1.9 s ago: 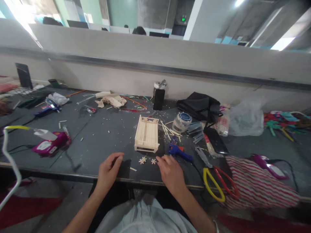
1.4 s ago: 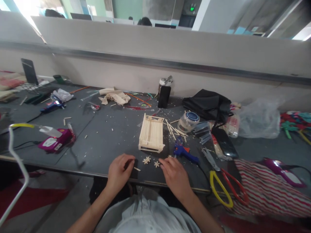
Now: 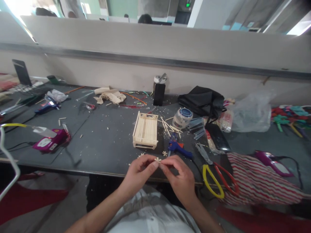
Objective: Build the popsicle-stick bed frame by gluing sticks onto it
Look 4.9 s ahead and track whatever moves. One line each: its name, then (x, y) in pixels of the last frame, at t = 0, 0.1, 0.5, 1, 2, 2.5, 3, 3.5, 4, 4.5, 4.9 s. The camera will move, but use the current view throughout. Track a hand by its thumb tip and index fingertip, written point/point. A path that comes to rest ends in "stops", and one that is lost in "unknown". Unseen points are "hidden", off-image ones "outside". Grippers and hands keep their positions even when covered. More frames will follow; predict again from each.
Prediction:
small wooden flower-shaped piece: (158, 160) (159, 160) (162, 160) (164, 154) (158, 119) (148, 116) (151, 112) (153, 111) (154, 113) (151, 115) (150, 115)
left hand: (157, 163)/(159, 163) (159, 161)/(159, 164) (163, 163)/(161, 168) (166, 164)/(166, 155) (144, 125)/(145, 118) (145, 117)/(145, 118) (148, 113)/(148, 114) (151, 110)/(152, 114) (154, 115)/(154, 116) (151, 115)/(149, 118) (150, 116)/(148, 118)
right hand: (162, 164)/(160, 166) (163, 165)/(161, 166) (164, 163)/(161, 162) (168, 154)/(164, 156) (159, 120)/(158, 120) (149, 117)/(148, 114) (155, 113)/(154, 116) (157, 113)/(154, 113) (156, 113)/(155, 114) (152, 116)/(151, 117) (151, 117)/(151, 117)

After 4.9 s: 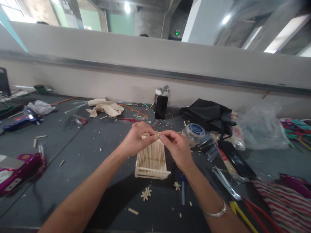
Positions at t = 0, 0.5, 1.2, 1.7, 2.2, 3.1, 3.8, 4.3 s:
left hand: (158, 137)/(156, 139) (159, 138)/(156, 141) (159, 139)/(157, 137) (142, 128)/(146, 121) (153, 141)/(153, 133) (156, 137)/(154, 134) stops
right hand: (160, 137)/(158, 137) (161, 135)/(159, 136) (163, 133)/(161, 135) (161, 130)/(159, 131) (156, 134)/(156, 133) (163, 132)/(162, 133) stops

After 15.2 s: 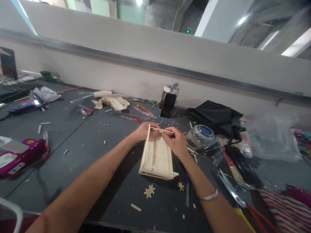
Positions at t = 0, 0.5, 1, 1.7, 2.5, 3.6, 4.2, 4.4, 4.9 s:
blue hot glue gun: (188, 179) (188, 179) (188, 179) (199, 175) (191, 144) (185, 145) stops
right hand: (164, 135)/(163, 134) (164, 134)/(163, 133) (194, 147)/(192, 139) (204, 183)/(198, 168) (181, 151)/(178, 146) (176, 151)/(176, 146) (175, 150)/(174, 146) stops

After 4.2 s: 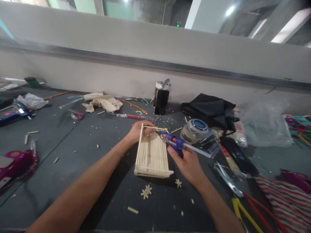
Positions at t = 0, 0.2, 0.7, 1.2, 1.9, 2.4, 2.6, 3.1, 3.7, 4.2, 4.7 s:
small wooden flower-shaped piece: hidden hidden hidden hidden hidden hidden hidden hidden (137, 132) (137, 118) (151, 115)
blue hot glue gun: (175, 143) (174, 143) (174, 142) (176, 149) (187, 145) (191, 143) (191, 144) (186, 145) (183, 147) (186, 144) (184, 171)
left hand: (156, 130)/(154, 130) (155, 131)/(154, 130) (151, 133)/(153, 130) (144, 131)/(151, 125) (152, 135)/(153, 136) (140, 123)/(143, 124) (140, 137)/(141, 135) (154, 140)/(155, 136) (140, 135)/(139, 130) (137, 120)/(137, 117) (150, 116)/(149, 113)
right hand: (170, 147)/(169, 143) (169, 147)/(168, 144) (169, 147)/(168, 144) (174, 156)/(172, 152) (180, 151)/(176, 149) (182, 148)/(178, 145) (182, 149)/(177, 146) (179, 152)/(175, 148) (177, 154)/(173, 151) (179, 151)/(176, 147) (194, 176)/(185, 163)

